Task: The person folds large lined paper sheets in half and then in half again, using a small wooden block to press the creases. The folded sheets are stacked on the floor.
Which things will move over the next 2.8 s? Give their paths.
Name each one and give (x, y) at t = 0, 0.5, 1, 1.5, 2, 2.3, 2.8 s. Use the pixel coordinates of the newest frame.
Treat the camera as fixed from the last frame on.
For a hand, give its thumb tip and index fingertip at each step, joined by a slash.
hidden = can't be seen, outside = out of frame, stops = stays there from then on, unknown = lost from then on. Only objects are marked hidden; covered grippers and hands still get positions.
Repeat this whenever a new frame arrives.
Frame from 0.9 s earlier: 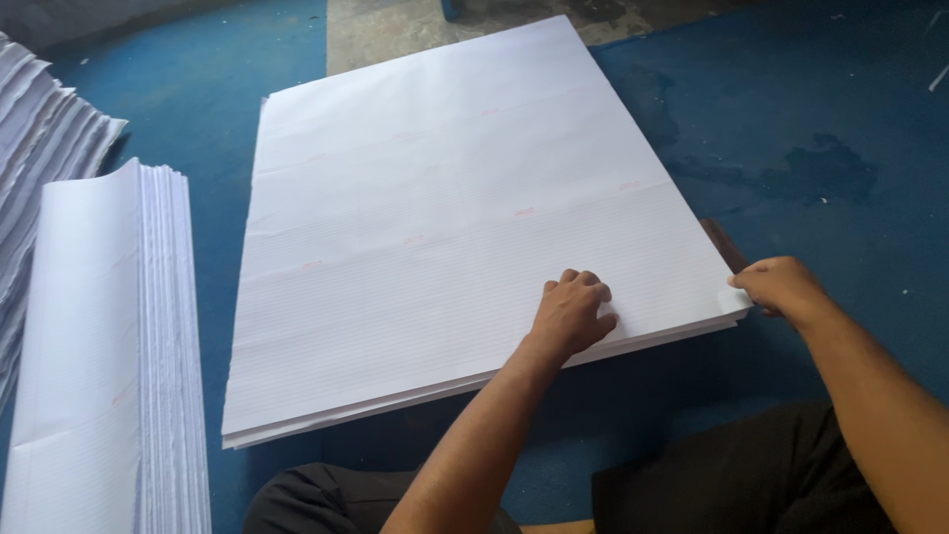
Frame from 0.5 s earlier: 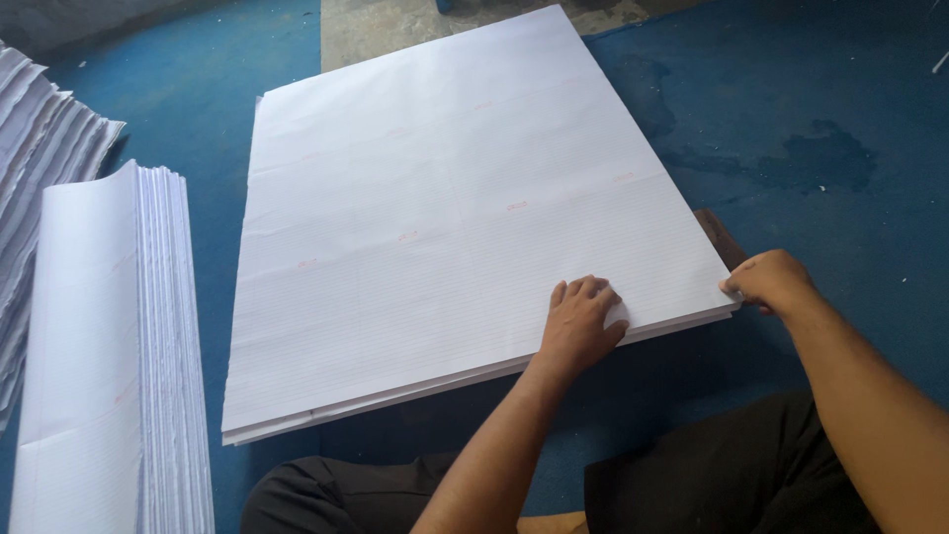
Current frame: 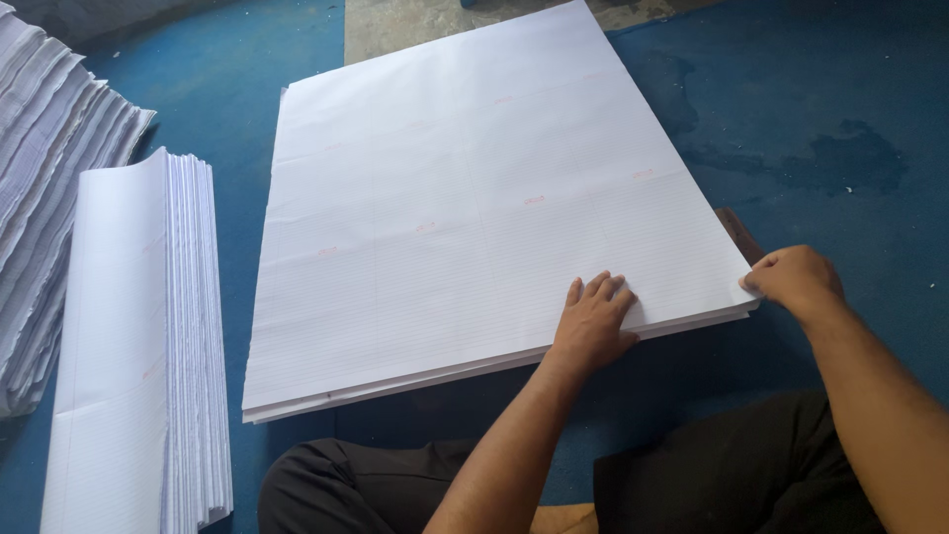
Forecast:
left hand: (636, 342)/(633, 297) (624, 344)/(631, 299) (646, 336)/(632, 299) (638, 296)/(637, 295) (653, 265)/(658, 248) (651, 233)/(654, 233) (611, 197)/(625, 210)
right hand: (742, 283)/(750, 282) (745, 241)/(747, 246) (747, 264)/(749, 280) (739, 276)/(743, 302) (738, 278)/(744, 302) (726, 273)/(741, 296) (667, 288)/(686, 301)

